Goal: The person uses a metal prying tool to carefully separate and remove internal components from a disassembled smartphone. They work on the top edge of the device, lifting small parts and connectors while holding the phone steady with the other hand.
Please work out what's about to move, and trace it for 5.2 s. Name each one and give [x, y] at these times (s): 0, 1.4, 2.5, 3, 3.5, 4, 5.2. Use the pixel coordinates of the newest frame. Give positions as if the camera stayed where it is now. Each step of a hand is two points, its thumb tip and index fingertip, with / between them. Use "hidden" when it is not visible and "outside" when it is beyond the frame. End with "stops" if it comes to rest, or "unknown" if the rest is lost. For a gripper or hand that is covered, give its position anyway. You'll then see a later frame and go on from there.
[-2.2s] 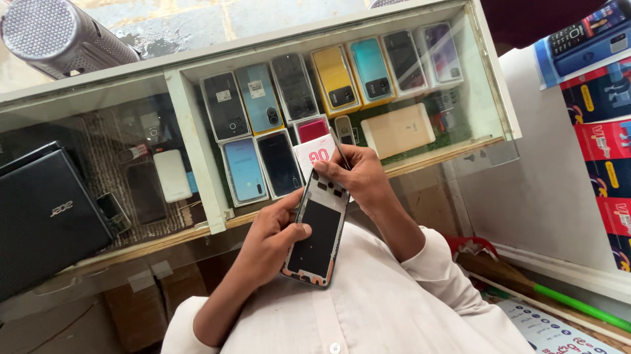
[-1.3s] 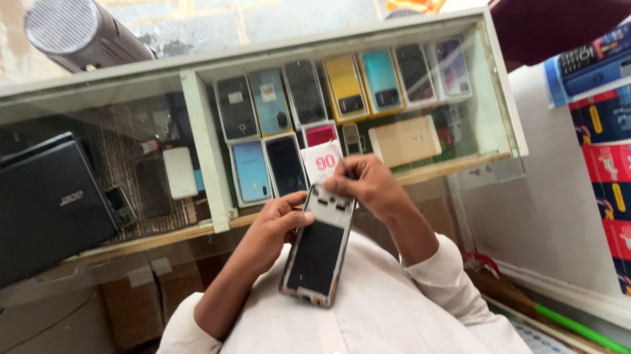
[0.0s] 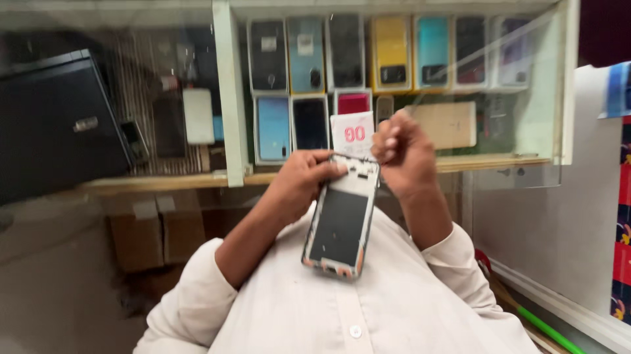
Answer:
disassembled smartphone frame: [341, 216] [367, 217] [363, 218] [366, 218] stops
thin metal prying tool: hidden [431, 169] [425, 173] [425, 167] [421, 166] [417, 167] [420, 171]
left hand: [343, 169]/[351, 166] [360, 173]/[364, 164] [355, 174]/[360, 166] [357, 172]/[362, 163] [358, 173]/[362, 164] [362, 173]/[368, 166] [364, 176]/[368, 169]
right hand: [400, 116]/[401, 135] [395, 165]/[399, 163] [387, 169]/[391, 165] [386, 165]/[392, 162] [384, 164]/[388, 160] [382, 166]/[384, 161] [383, 171]/[383, 163]

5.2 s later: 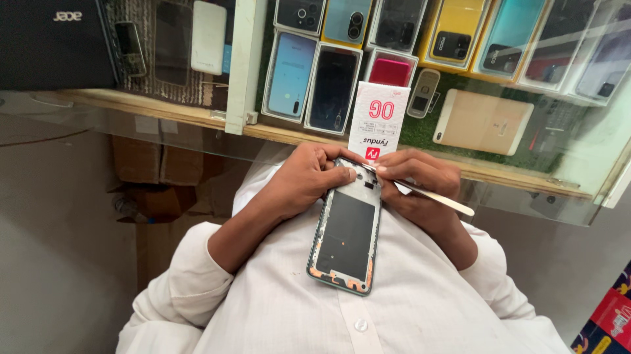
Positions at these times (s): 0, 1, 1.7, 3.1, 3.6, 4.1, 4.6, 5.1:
disassembled smartphone frame: [346, 227] [346, 226] [349, 225] [350, 230] [351, 233] [352, 235] stops
thin metal prying tool: [419, 191] [418, 185] [405, 173] stops
left hand: [355, 176]/[364, 167] [357, 174]/[367, 167] [361, 169]/[370, 158] [361, 187]/[375, 159] [360, 189]/[376, 152] [358, 190]/[373, 142] [360, 192]/[367, 140] [361, 195]/[376, 137]
right hand: [378, 177]/[381, 170] [379, 175]/[377, 166] [363, 164]/[362, 158] [363, 171]/[362, 164] [363, 173]/[362, 168] [362, 176]/[362, 170] [362, 178]/[361, 174] [359, 181]/[363, 178]

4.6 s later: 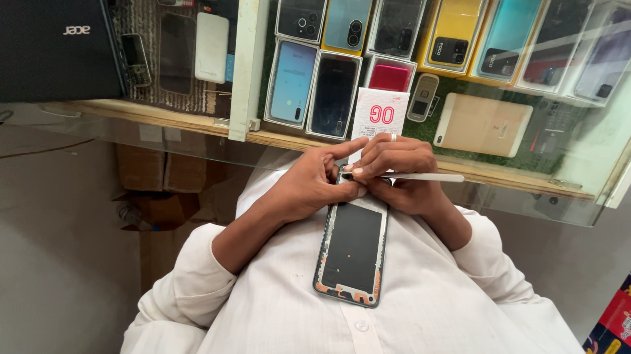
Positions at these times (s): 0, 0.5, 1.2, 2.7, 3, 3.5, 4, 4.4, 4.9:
disassembled smartphone frame: [352, 237] [353, 239] [351, 235] [314, 254] [279, 251] [251, 262] [270, 271] [300, 227] [304, 197]
thin metal prying tool: [404, 176] [404, 173] [402, 176] [395, 193] [398, 164] [365, 197] [338, 225] [390, 214] [375, 185]
left hand: [359, 193]/[366, 141] [360, 195]/[374, 138] [362, 193]/[369, 134] [327, 213]/[336, 145] [285, 193]/[308, 175] [264, 189]/[290, 201] [271, 196]/[290, 198] [227, 166]/[277, 182] [268, 198]/[284, 170]
right hand: [360, 178]/[360, 174] [358, 182]/[362, 179] [365, 176]/[360, 170] [349, 175]/[353, 169] [383, 158]/[354, 170] [312, 199]/[305, 199] [325, 232]/[321, 239] [378, 224]/[367, 227] [368, 197]/[361, 195]

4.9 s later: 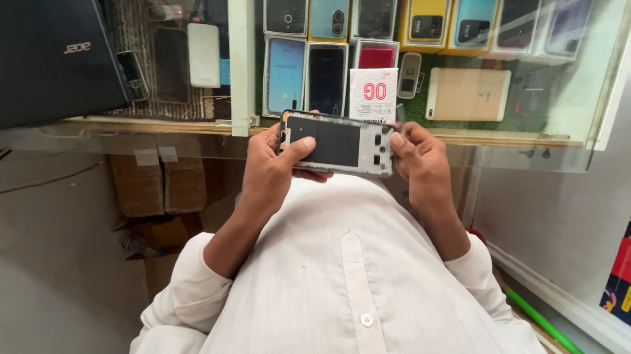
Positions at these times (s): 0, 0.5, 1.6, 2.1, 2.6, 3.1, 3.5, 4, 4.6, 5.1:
disassembled smartphone frame: [338, 145] [332, 160] [333, 173] [334, 174] [334, 174] [338, 169] [338, 166] [333, 160] [334, 166] [337, 172]
thin metal prying tool: [399, 128] [394, 148] [418, 162] [417, 160] [405, 183] [402, 192] [405, 184] [400, 174] [402, 182] [403, 187]
left hand: [311, 140]/[319, 119] [317, 140]/[329, 125] [318, 151]/[332, 126] [318, 153]/[331, 126] [317, 152]/[330, 124] [325, 149]/[336, 121] [324, 146]/[334, 121] [318, 139]/[330, 112] [320, 144]/[332, 118] [323, 150]/[334, 124]
right hand: [395, 139]/[388, 140] [379, 161]/[380, 171] [389, 158]/[386, 155] [379, 158]/[383, 152] [367, 171]/[372, 163] [375, 172]/[374, 165] [377, 168]/[376, 162] [374, 161]/[371, 152] [373, 163]/[373, 158] [376, 170]/[375, 164]

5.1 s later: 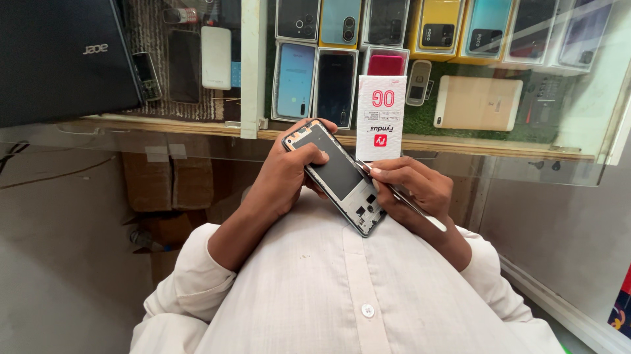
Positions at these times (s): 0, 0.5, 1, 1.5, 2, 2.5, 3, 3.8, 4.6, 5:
disassembled smartphone frame: [335, 178] [339, 179] [343, 181] [347, 168] [346, 152] [337, 141] [330, 141] [320, 132] [324, 136] [316, 131]
thin metal prying tool: [401, 196] [408, 194] [414, 197] [439, 153] [409, 122] [380, 99] [383, 103] [395, 114] [361, 96] [363, 95]
left hand: [321, 156]/[334, 129] [325, 156]/[338, 128] [329, 158]/[341, 130] [332, 148]/[344, 112] [334, 137]/[344, 98] [325, 127]/[338, 87] [319, 125]/[334, 82] [310, 117]/[322, 74] [311, 121]/[330, 77] [302, 114]/[318, 65]
right hand: [374, 177]/[373, 171] [380, 175]/[380, 170] [386, 177]/[388, 174] [437, 131]/[402, 146] [366, 129]/[367, 134] [356, 118]/[358, 125] [348, 124]/[361, 130] [367, 102]/[370, 100] [346, 102]/[360, 126] [353, 121]/[358, 136]

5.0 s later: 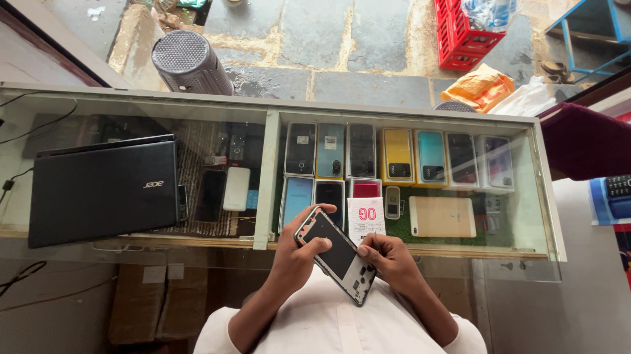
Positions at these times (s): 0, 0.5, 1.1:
left hand: [326, 244]/[335, 211] [338, 245]/[350, 214] [327, 246]/[341, 215]
right hand: [359, 247]/[364, 258] [344, 213]/[340, 220] [355, 237]/[362, 247]

